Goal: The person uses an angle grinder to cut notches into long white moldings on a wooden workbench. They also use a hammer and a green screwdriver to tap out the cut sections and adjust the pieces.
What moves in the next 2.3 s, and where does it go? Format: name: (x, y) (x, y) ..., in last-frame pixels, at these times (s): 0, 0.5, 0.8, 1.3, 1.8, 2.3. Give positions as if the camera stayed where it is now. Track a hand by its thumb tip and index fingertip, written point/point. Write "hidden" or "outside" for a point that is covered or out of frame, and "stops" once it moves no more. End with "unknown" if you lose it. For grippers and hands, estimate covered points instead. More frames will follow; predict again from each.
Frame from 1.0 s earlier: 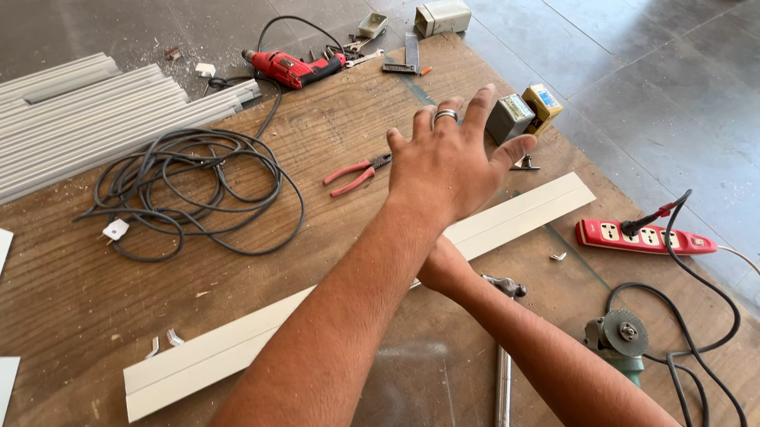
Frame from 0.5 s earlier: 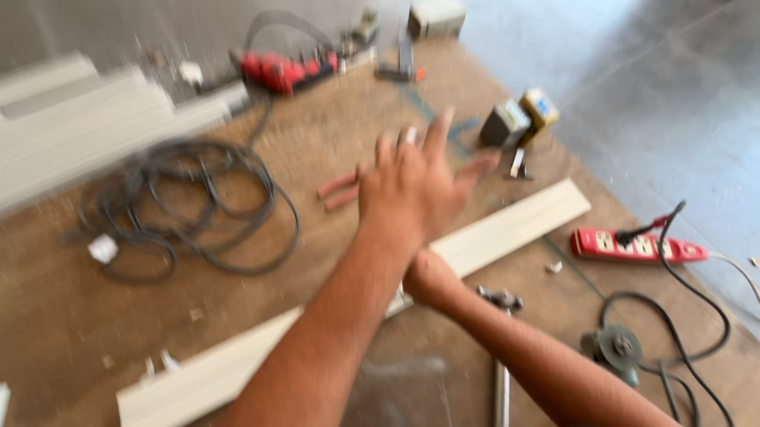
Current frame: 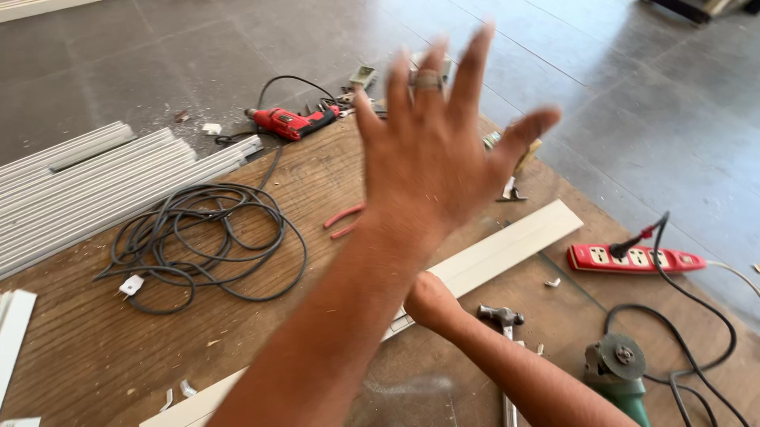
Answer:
green-handled screwdriver with yellow shaft: hidden (440, 237) (464, 307) (457, 373) (531, 381) (517, 350)
long white notched molding: (437, 273) (437, 273) (437, 273) (362, 325) (357, 319) (361, 307)
long white notched molding: (397, 325) (397, 325) (397, 325) (377, 355) (380, 379) (391, 363)
left hand: (540, 132)/(474, 44) (458, 181)/(409, 124) (382, 361)/(359, 324) (356, 368)/(333, 335) (358, 380)/(334, 356) (351, 364)/(336, 349)
right hand: (408, 292)/(402, 291) (416, 260)/(409, 261) (440, 344)/(441, 337) (457, 384)/(456, 361) (516, 382)/(519, 374) (505, 353)/(501, 341)

